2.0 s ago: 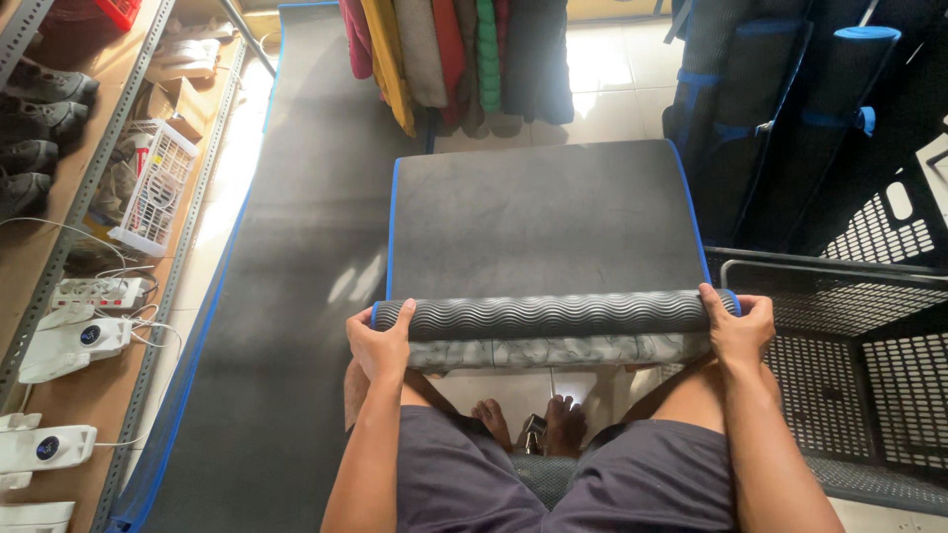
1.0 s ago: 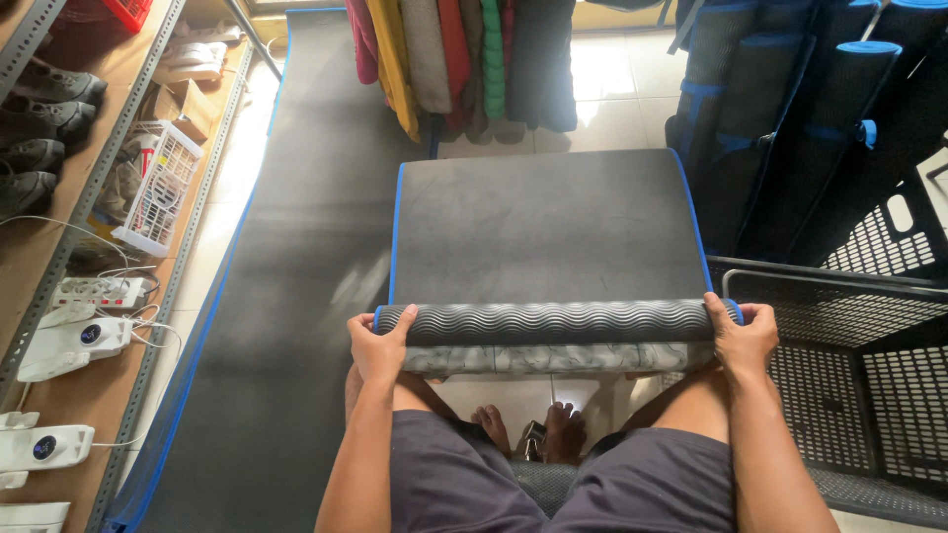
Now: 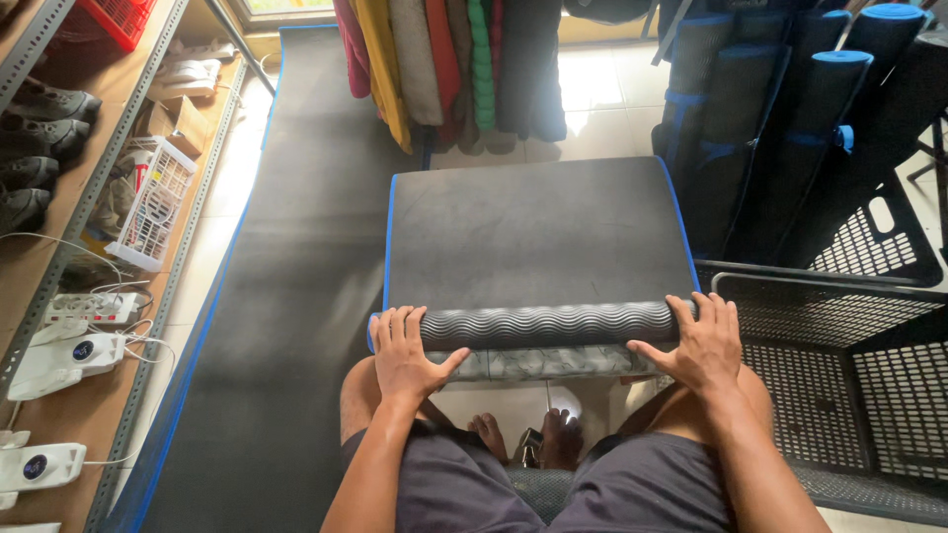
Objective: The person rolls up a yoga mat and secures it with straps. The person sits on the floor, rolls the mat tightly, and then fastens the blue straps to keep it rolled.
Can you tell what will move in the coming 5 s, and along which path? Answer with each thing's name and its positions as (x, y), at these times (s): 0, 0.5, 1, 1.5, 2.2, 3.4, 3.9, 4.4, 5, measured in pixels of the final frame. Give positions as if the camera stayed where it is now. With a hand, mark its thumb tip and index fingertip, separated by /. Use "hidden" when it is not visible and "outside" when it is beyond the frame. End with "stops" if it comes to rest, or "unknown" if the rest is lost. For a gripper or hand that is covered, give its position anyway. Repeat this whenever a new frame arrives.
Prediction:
left hand: (465, 352)/(422, 311) (461, 354)/(424, 309) (461, 347)/(424, 321) (462, 352)/(427, 322) (516, 356)/(488, 311) (524, 352)/(485, 326) (522, 352)/(486, 326) (511, 358)/(485, 313) (472, 364)/(448, 317)
right hand: (635, 342)/(672, 296) (627, 346)/(657, 297) (629, 343)/(655, 307) (576, 362)/(589, 303) (561, 357)/(575, 309) (549, 352)/(571, 319) (625, 356)/(636, 303) (623, 354)/(637, 308) (617, 359)/(642, 302)

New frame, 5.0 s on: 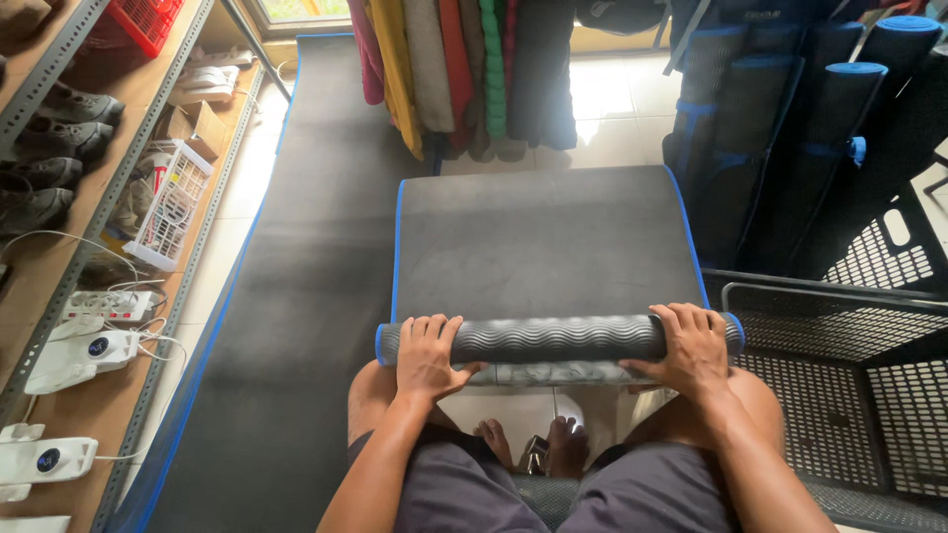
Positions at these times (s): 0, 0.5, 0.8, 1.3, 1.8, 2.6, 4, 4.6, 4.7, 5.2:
left hand: (481, 367)/(458, 320) (481, 355)/(452, 331) (480, 354)/(452, 331) (481, 358)/(453, 333) (510, 365)/(512, 320) (533, 362)/(512, 327) (470, 371)/(448, 321) stops
right hand: (626, 365)/(652, 309) (626, 354)/(643, 316) (621, 356)/(638, 316) (548, 373)/(556, 319) (547, 368)/(554, 320) (556, 352)/(565, 322) (625, 367)/(639, 313) (634, 366)/(649, 310) stops

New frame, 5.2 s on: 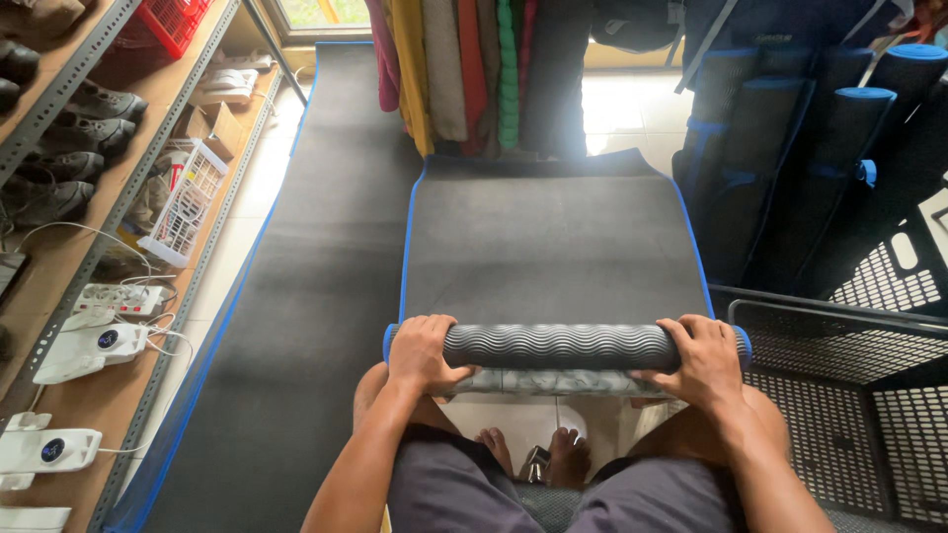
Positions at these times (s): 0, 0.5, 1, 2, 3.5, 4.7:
left hand: (474, 371)/(452, 326) (479, 376)/(451, 341) (485, 373)/(457, 339) (533, 377)/(514, 337) (486, 374)/(453, 332) (487, 367)/(461, 319)
right hand: (641, 378)/(662, 322) (639, 381)/(654, 333) (572, 389)/(586, 336) (574, 381)/(583, 331) (648, 378)/(658, 318) (636, 367)/(654, 328)

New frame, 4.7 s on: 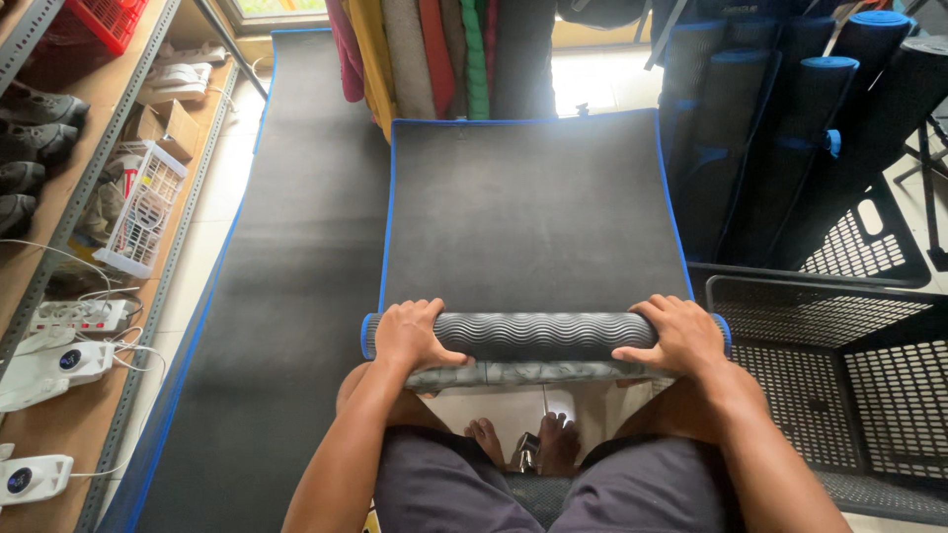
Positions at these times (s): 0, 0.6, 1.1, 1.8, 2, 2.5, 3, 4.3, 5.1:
left hand: (467, 366)/(438, 318) (476, 370)/(447, 317) (506, 360)/(489, 316) (521, 374)/(488, 329) (521, 367)/(494, 325) (463, 376)/(435, 321) (463, 373)/(435, 324) (477, 377)/(460, 320) (493, 373)/(466, 323)
right hand: (617, 355)/(632, 314) (563, 371)/(574, 314) (557, 366)/(573, 310) (559, 370)/(563, 321) (558, 368)/(563, 321) (556, 366)/(564, 318) (604, 367)/(616, 305) (611, 363)/(626, 320) (558, 373)/(556, 316)

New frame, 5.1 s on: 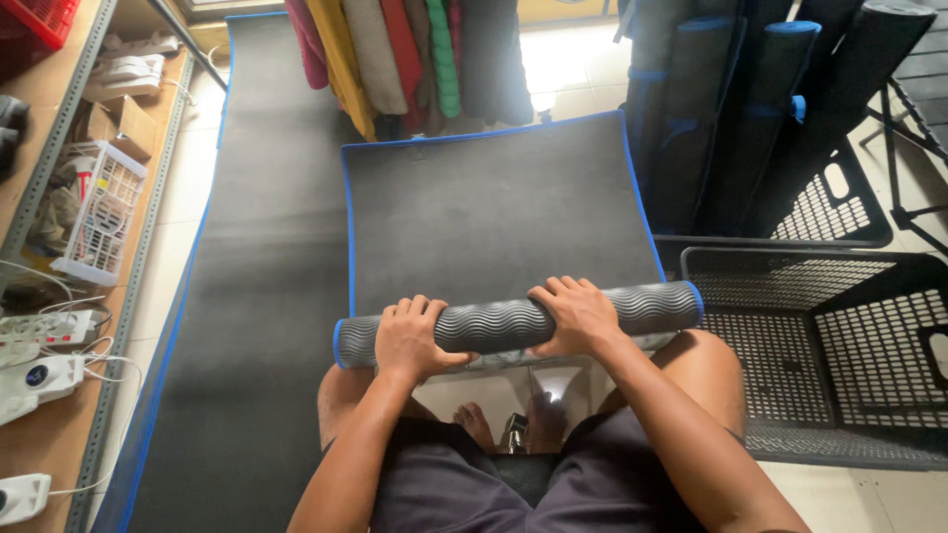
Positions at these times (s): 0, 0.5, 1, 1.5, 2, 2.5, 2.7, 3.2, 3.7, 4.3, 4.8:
left hand: (473, 358)/(443, 310) (485, 354)/(452, 310) (483, 353)/(451, 311) (485, 342)/(457, 303) (429, 325)/(389, 320) (427, 325)/(384, 313) (431, 364)/(391, 315) (429, 367)/(395, 322) (400, 315)/(383, 317) (359, 327)/(335, 314) (359, 325)/(335, 319)
right hand: (538, 354)/(532, 297) (539, 350)/(538, 296) (529, 350)/(539, 295) (526, 353)/(539, 301) (528, 345)/(544, 296) (617, 342)/(634, 283) (618, 339)/(641, 285) (622, 339)/(633, 285) (619, 323)/(633, 288) (657, 290)/(668, 269) (672, 280)/(687, 275)

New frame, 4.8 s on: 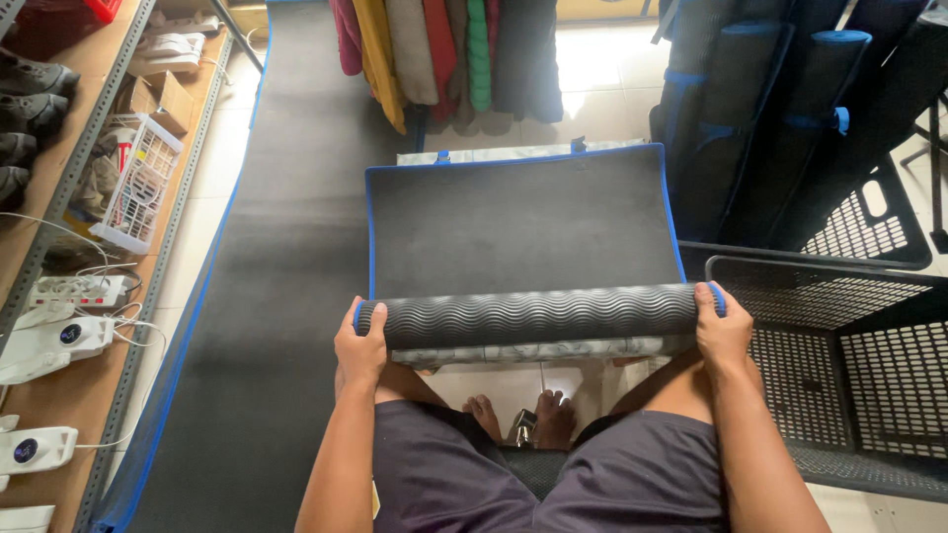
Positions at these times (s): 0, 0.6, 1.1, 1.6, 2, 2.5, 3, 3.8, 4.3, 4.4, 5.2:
left hand: (381, 307)/(358, 300) (383, 308)/(361, 299) (390, 312)/(359, 302) (388, 308)/(359, 300) (399, 299)/(371, 292) (401, 299)/(371, 291) (397, 293)/(369, 286) (466, 339)/(423, 285) (482, 339)/(445, 286) (484, 339)/(445, 286) (472, 336)/(435, 296)
right hand: (698, 286)/(713, 283) (698, 285)/(710, 282) (699, 283)/(704, 279) (685, 283)/(704, 282) (700, 283)/(715, 287) (704, 277)/(712, 282) (702, 275)/(717, 275) (620, 317)/(661, 276) (619, 338)/(644, 279) (616, 339)/(645, 280) (615, 329)/(637, 286)

